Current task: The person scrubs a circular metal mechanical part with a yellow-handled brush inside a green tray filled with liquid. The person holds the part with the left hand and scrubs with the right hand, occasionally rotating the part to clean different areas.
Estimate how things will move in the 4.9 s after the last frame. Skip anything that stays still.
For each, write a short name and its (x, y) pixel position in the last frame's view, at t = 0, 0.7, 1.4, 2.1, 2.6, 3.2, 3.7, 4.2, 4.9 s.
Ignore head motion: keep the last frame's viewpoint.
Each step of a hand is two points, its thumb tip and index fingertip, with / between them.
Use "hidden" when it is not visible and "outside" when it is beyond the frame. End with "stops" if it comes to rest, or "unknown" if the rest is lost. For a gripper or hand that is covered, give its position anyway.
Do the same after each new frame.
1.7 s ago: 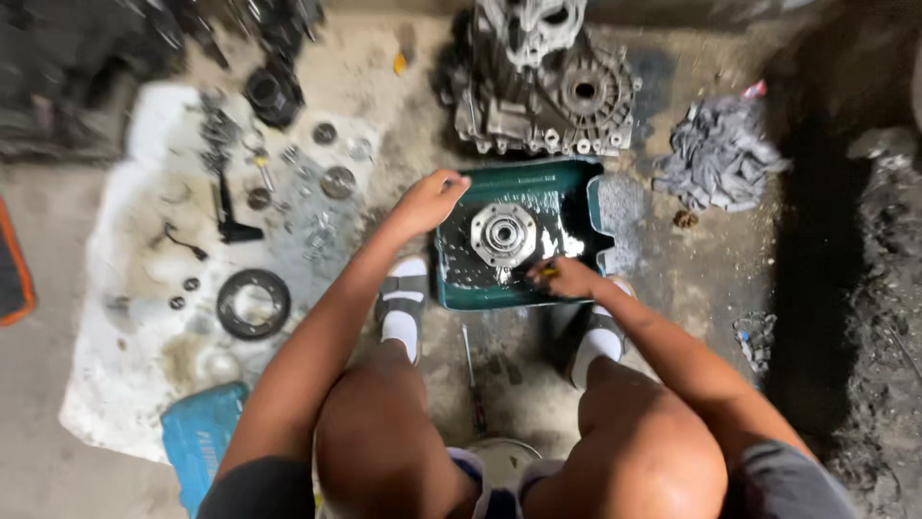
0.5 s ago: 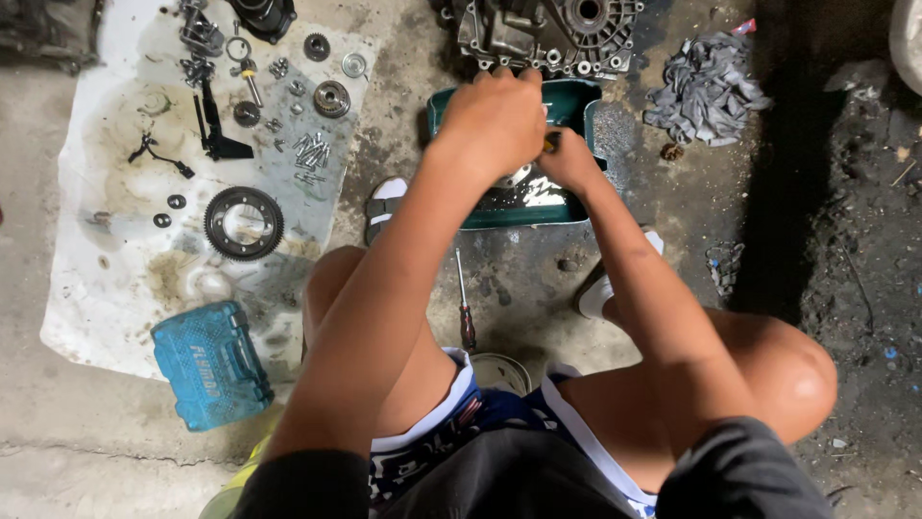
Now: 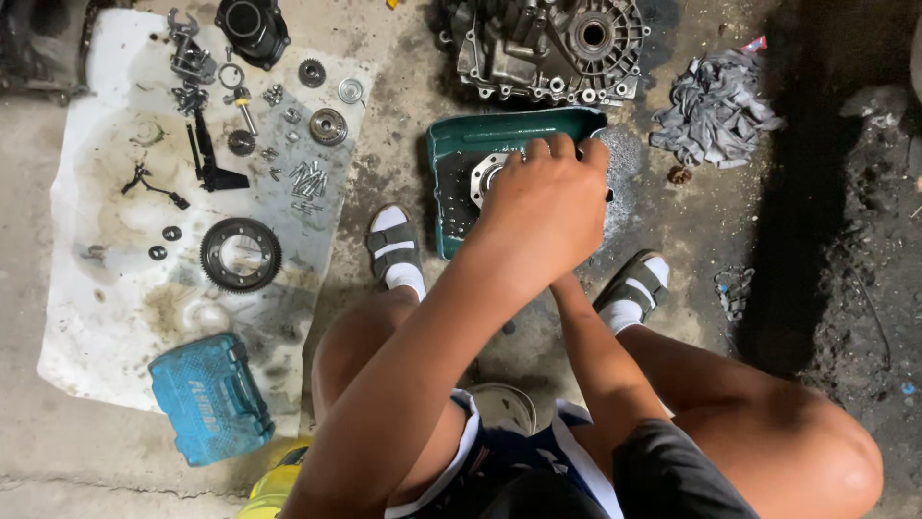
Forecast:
left hand: (577, 195)/(579, 152) (560, 179)/(541, 140) (517, 144)/(526, 69) (533, 186)/(534, 99) (534, 167)/(526, 111) (536, 167)/(524, 117) (532, 170)/(517, 125) (531, 169)/(523, 112) (524, 161)/(508, 112)
right hand: (508, 219)/(515, 201) (538, 178)/(544, 180) (485, 160)/(509, 122) (524, 186)/(537, 172) (507, 211)/(518, 175) (493, 184)/(511, 153) (492, 181)/(504, 155) (503, 166)/(512, 149) (525, 184)/(538, 172)

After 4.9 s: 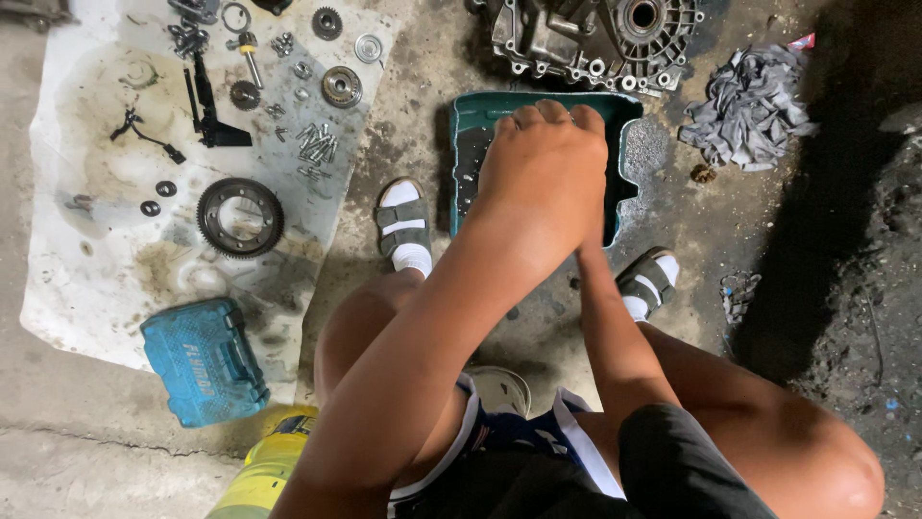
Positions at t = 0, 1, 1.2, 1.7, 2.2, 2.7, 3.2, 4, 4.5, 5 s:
round metal flange with bearing: hidden hidden hidden hidden hidden (533, 166) (541, 163) (532, 168) (532, 160) (555, 156)
yellow-handled brush: hidden hidden hidden hidden hidden (550, 162) (581, 201) (576, 204) (559, 161) (621, 166)
left hand: (577, 167)/(567, 110) (579, 174)/(559, 121) (581, 180)/(566, 132) (586, 174)/(573, 120) (599, 145)/(602, 73) (526, 189)/(506, 120) (549, 170)/(504, 116) (513, 123)/(503, 134) (516, 127)/(518, 137) (534, 123)/(529, 135)
right hand: (555, 176)/(568, 163) (544, 161)/(570, 138) (530, 161)/(560, 127) (532, 157)/(563, 115) (552, 161)/(557, 148) (541, 165)/(543, 146) (561, 193)/(565, 177) (560, 203)/(563, 196) (558, 168)/(554, 154) (612, 165)/(613, 159)

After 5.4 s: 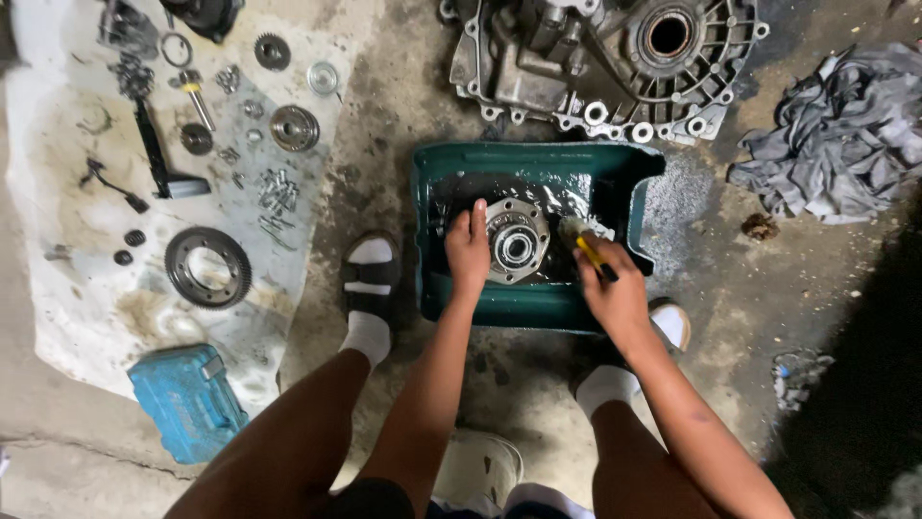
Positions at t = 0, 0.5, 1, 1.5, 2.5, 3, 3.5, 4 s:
round metal flange with bearing: (513, 241) (499, 234) (496, 228) (491, 237) (497, 232) stops
yellow-handled brush: (586, 249) (542, 291) (551, 225) (574, 236) (528, 298) (537, 257) (536, 267) (563, 262)
left hand: (482, 189)/(484, 210) (469, 182)/(469, 205) (453, 168)/(465, 204) (446, 177)/(459, 222) (481, 173)/(462, 217) (492, 175)/(476, 216) (497, 172)/(475, 210) (484, 174)/(473, 212)
right hand: (580, 251)/(585, 232) (537, 295)/(532, 276) (538, 232)/(532, 208) (560, 247)/(560, 228) (534, 314)/(514, 283) (536, 280)/(527, 248) (536, 272)/(526, 252) (544, 264)/(542, 247)

